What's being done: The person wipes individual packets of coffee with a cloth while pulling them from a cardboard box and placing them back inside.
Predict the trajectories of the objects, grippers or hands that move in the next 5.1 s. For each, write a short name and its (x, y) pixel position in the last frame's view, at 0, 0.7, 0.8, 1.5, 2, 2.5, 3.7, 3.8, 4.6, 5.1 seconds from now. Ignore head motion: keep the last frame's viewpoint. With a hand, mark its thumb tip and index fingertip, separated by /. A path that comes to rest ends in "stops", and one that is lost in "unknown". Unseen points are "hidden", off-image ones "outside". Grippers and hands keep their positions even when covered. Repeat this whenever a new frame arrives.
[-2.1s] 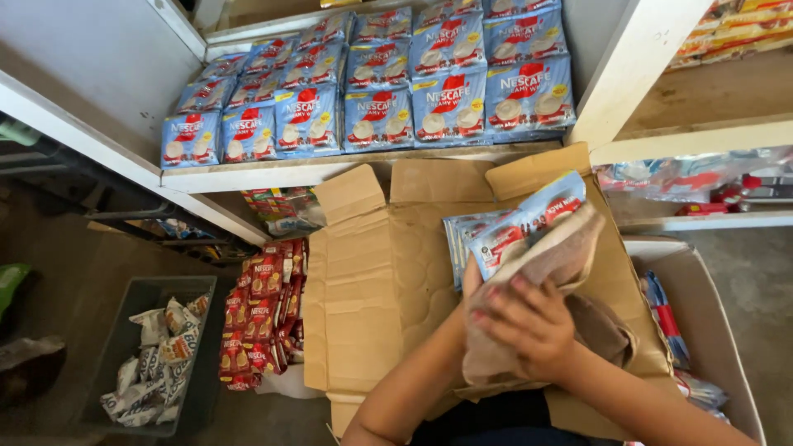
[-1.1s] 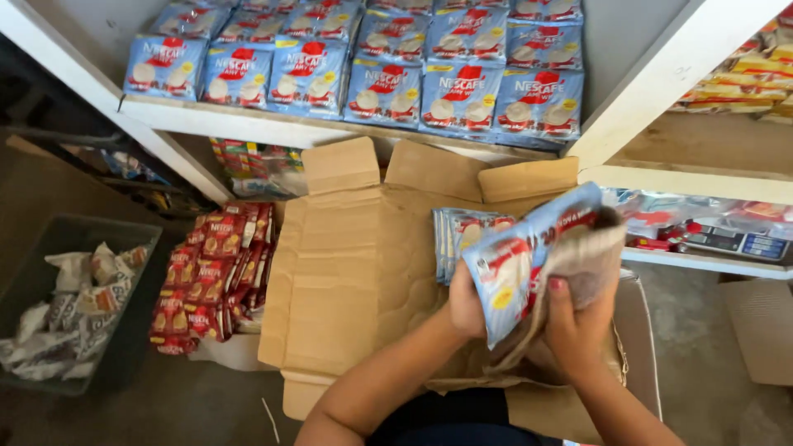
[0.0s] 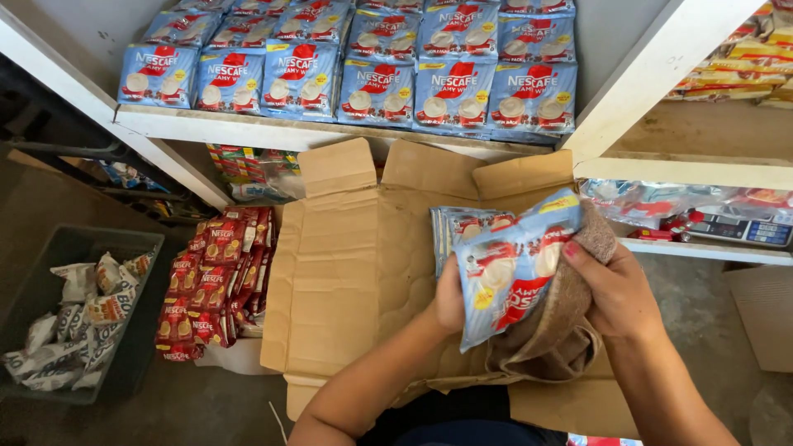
light blue Nescafe coffee packet strip: (515, 266) (494, 255) (494, 252) (530, 280) (603, 310) (631, 306) (547, 227) (551, 219) (623, 311) (668, 245)
brown cloth: (560, 310) (553, 327) (552, 331) (628, 278) (655, 236) (668, 226) hidden hidden (676, 313) (638, 343)
left hand: (461, 247)/(509, 239) (466, 235)/(517, 230) (465, 231)/(515, 228) (514, 233)/(569, 239) (525, 259)/(548, 257) (535, 310)/(526, 292) (487, 209)/(535, 202) (492, 208)/(542, 196) (629, 334)/(636, 248) (576, 310)/(609, 279)
right hand: (574, 247)/(567, 220) (556, 298)/(537, 282) (561, 311)/(542, 295) (610, 272)/(649, 230) (640, 261)/(649, 241) (675, 258)/(672, 232) unknown

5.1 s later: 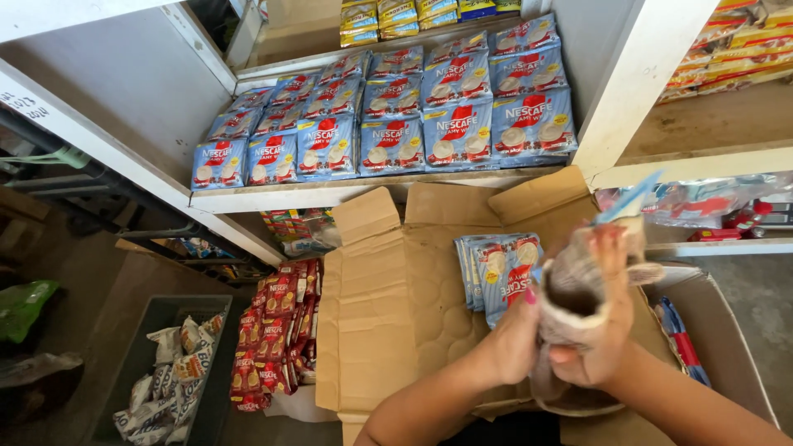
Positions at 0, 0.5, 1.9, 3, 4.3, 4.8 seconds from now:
light blue Nescafe coffee packet strip: (607, 223) (550, 282) (581, 214) (567, 220) (532, 284) (527, 288)
brown cloth: (582, 310) (609, 266) (566, 291) (564, 298) (602, 286) (588, 299)
left hand: (532, 291)/(573, 264) (554, 297)/(577, 258) (460, 279)/(537, 220) (497, 263)/(533, 222) (499, 278)/(519, 224) (532, 248)/(532, 213)
right hand: (558, 349)/(552, 267) (615, 272)/(584, 237) (502, 342)/(515, 268) (525, 318)/(548, 242) (611, 225)/(603, 207) (573, 233)/(565, 219)

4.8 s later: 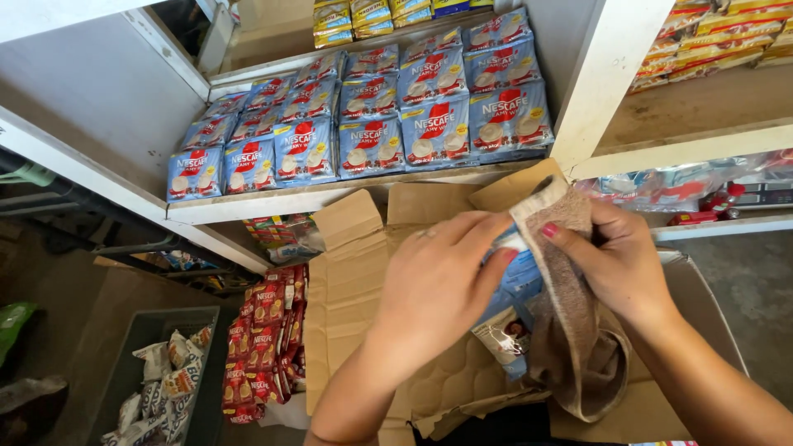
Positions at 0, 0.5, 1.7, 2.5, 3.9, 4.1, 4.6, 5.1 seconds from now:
light blue Nescafe coffee packet strip: (511, 291) (500, 291) (497, 310) (449, 288) (538, 306) (537, 305) (527, 345) (531, 333)
brown cloth: (572, 297) (572, 315) (572, 316) (570, 359) (612, 311) (609, 306) (579, 315) (604, 324)
left hand: (513, 252)/(511, 217) (505, 233)/(506, 226) (495, 258)/(496, 250) (414, 224)/(415, 213) (512, 288)/(484, 209) (515, 300)/(504, 250) (525, 292)/(526, 272) (531, 303)/(550, 274)
right hand: (555, 232)/(546, 218) (552, 262)/(544, 244) (532, 266)/(523, 240) (562, 327)/(552, 306) (613, 260)/(616, 258) (618, 249)/(614, 233) (569, 307)/(559, 278) (618, 281)/(599, 254)

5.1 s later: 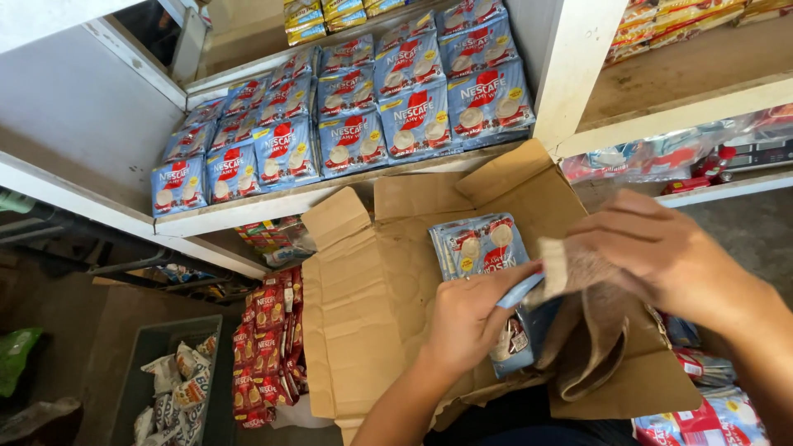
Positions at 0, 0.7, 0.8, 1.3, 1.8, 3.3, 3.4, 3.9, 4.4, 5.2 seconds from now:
light blue Nescafe coffee packet strip: (517, 325) (513, 285) (512, 302) (508, 330) (520, 312) (487, 236) (492, 236) (492, 262) (467, 255) (462, 269)
brown cloth: (589, 310) (641, 266) (585, 300) (575, 314) (599, 304) (581, 303) (581, 297) (576, 264) (547, 266) (527, 283)
left hand: (515, 295)/(530, 264) (471, 265)/(474, 243) (488, 278)/(491, 252) (500, 305)/(508, 280) (490, 295)/(496, 280) (402, 248)/(434, 235) (411, 247)/(442, 235) (452, 247)/(487, 234) (418, 240)/(462, 229) (425, 247)/(466, 222)
right hand: (600, 265)/(577, 239) (670, 222)/(679, 218) (600, 267)/(580, 226) (584, 288)/(551, 253) (613, 261)/(602, 222) (566, 258)/(556, 240) (565, 248)/(560, 239) (558, 188)/(551, 178) (527, 222)/(556, 178) (476, 253)/(473, 194)

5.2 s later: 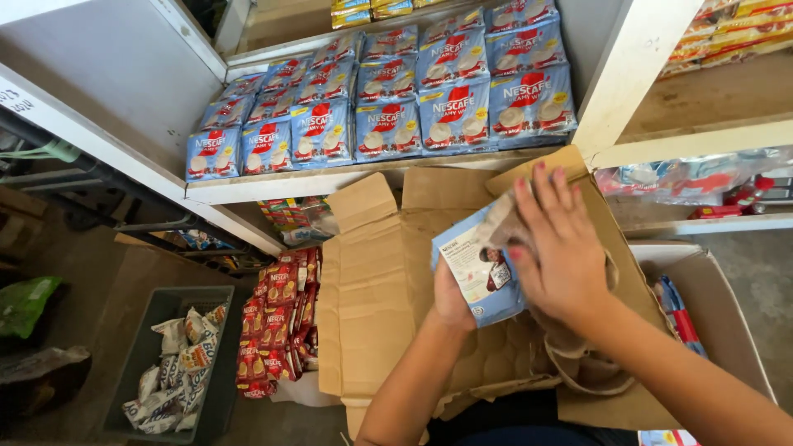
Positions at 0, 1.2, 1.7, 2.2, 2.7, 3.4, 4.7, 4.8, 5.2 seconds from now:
light blue Nescafe coffee packet strip: (486, 265) (488, 218) (480, 267) (468, 226) (469, 218) (532, 238) (536, 217) (491, 270) (527, 214)
brown cloth: (558, 285) (555, 270) (539, 293) (555, 305) (575, 324) (598, 291) (581, 263) (566, 270) (580, 268)
left hand: (450, 238)/(495, 218) (443, 247)/(467, 219) (458, 237)/(496, 208) (408, 227)/(453, 210) (383, 190)/(425, 172) (492, 252)/(523, 236) (446, 248)/(489, 208) (454, 235)/(500, 210) (450, 246)/(490, 216)
right hand: (507, 249)/(513, 189) (468, 294)/(457, 249) (501, 221)/(488, 166) (553, 237)/(558, 186) (564, 266)/(561, 243) (601, 223)/(600, 200) (469, 253)/(445, 215) (495, 222)/(477, 173) (463, 290)/(445, 242)

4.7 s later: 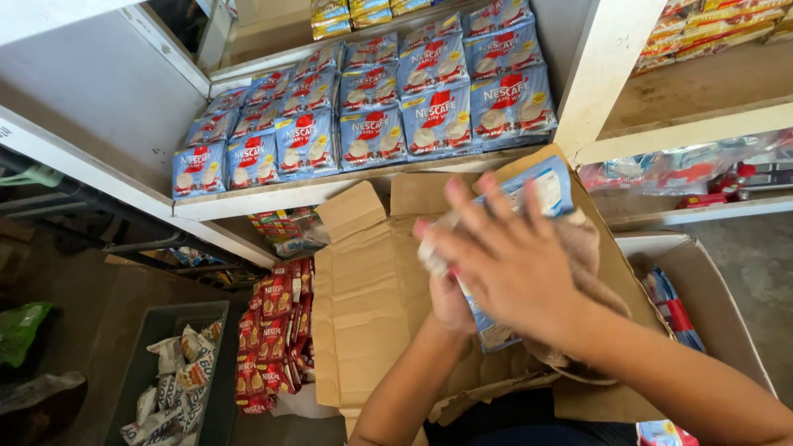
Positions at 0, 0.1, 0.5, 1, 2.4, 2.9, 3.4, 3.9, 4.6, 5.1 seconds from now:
light blue Nescafe coffee packet strip: (520, 223) (480, 277) (513, 220) (486, 271) (456, 214) (463, 239) (477, 241) (487, 216) (503, 220) (485, 261)
brown cloth: (564, 266) (549, 274) (563, 272) (556, 290) (501, 282) (615, 290) (656, 248) (540, 276) (548, 285) (551, 258)
left hand: (434, 257)/(474, 216) (442, 244)/(486, 217) (439, 255)/(477, 224) (441, 238)/(492, 209) (405, 233)/(440, 210) (383, 222)/(437, 193) (393, 226)/(443, 201) (405, 230)/(461, 207) (419, 238)/(480, 212) (406, 242)/(486, 210)
right hand: (455, 262)/(429, 225) (479, 230)/(458, 183) (451, 298)/(431, 252) (505, 210)/(508, 148) (511, 312)/(507, 244) (664, 283)/(645, 267) (654, 189)/(630, 198) (439, 311)/(447, 255) (466, 293)/(485, 245) (527, 222)/(551, 172)

